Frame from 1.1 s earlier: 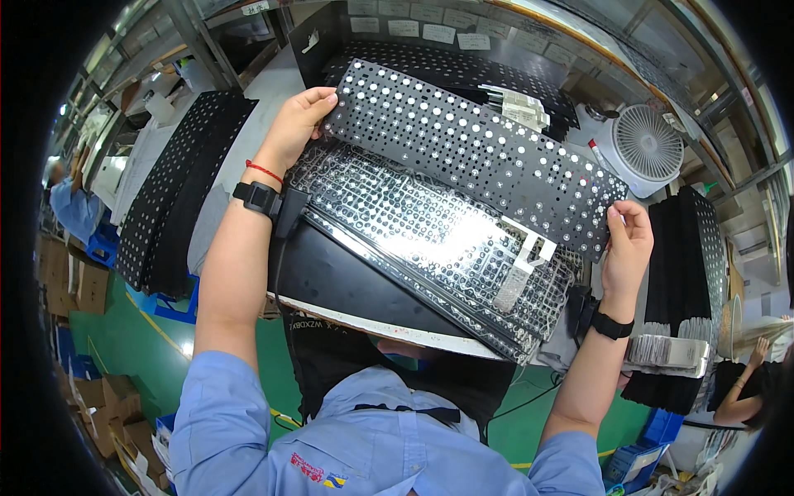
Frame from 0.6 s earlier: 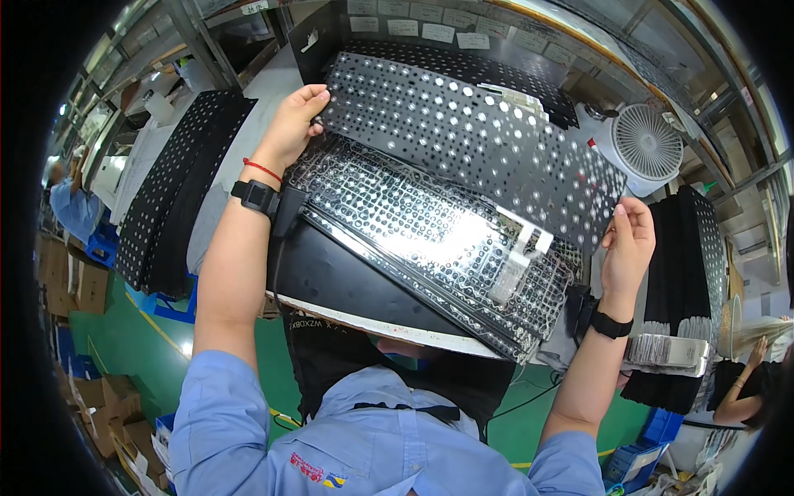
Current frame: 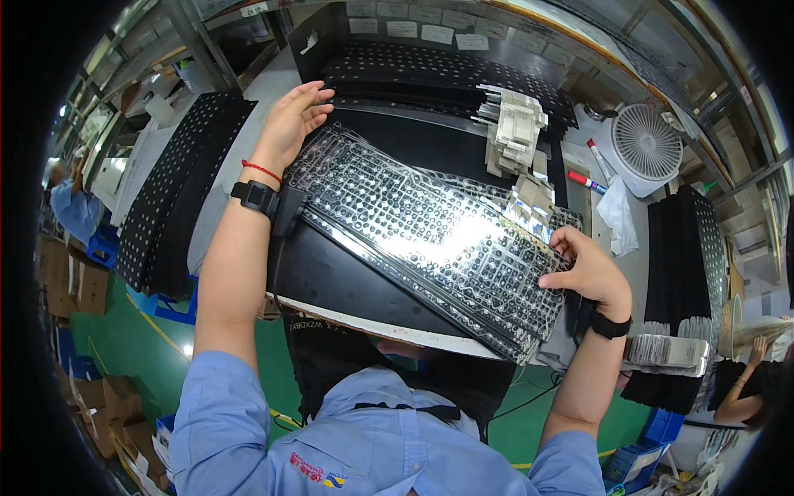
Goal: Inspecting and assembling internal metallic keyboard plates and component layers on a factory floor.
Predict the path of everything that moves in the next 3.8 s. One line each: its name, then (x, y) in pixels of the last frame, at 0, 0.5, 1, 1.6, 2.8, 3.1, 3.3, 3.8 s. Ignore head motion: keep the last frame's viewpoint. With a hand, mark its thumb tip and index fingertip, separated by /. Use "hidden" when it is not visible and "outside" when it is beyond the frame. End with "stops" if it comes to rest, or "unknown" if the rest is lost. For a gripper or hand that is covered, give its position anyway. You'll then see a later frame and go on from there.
black-backed keyboard membrane sheet: (424, 226) (444, 199) (462, 155) (474, 138) (450, 72) stops
black-backed keyboard membrane sheet: hidden (421, 230) (421, 230) (421, 230) (421, 230) (421, 230) (425, 225) (450, 201)
left hand: (311, 88)/(322, 84) (320, 90)/(334, 91) (328, 94)/(337, 100) (319, 86)/(329, 94) (304, 85)/(315, 82) (303, 82)/(319, 79) (309, 85)/(325, 82) (328, 97)/(339, 95)
right hand: (542, 281)/(554, 250) (568, 231)/(571, 222) (598, 206)/(595, 201) (621, 204)/(610, 205) (605, 207)/(606, 197) (544, 270)/(555, 241) (544, 272)/(552, 256) (595, 211)/(591, 205)

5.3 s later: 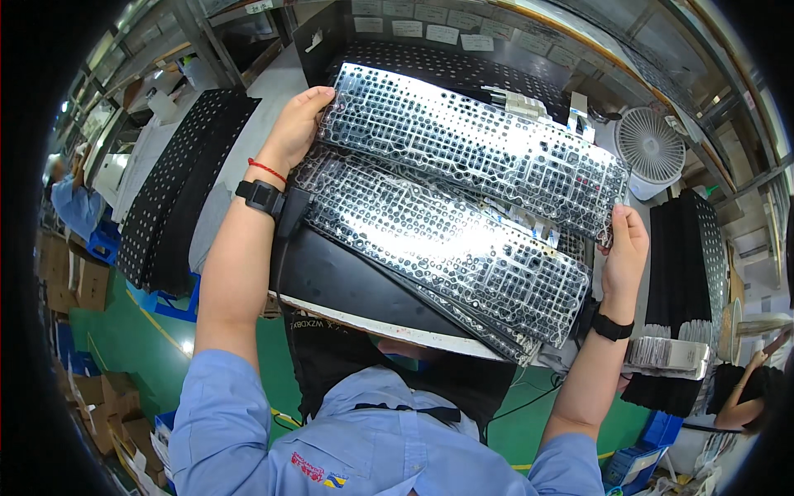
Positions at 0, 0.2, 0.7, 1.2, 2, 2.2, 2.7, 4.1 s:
black-backed keyboard membrane sheet: (478, 145) (478, 144) (482, 146) (480, 143) (456, 68) stops
black-backed keyboard membrane sheet: (440, 243) (440, 243) (440, 243) (440, 243) (438, 231) (444, 221) (458, 181) (487, 147)
right hand: (621, 205)/(608, 214) (625, 206)/(612, 210) (623, 210)/(621, 207) (622, 210)/(620, 199) (557, 263)/(562, 260) (569, 239)/(571, 235) (597, 212)/(592, 212) (617, 211)/(619, 201)

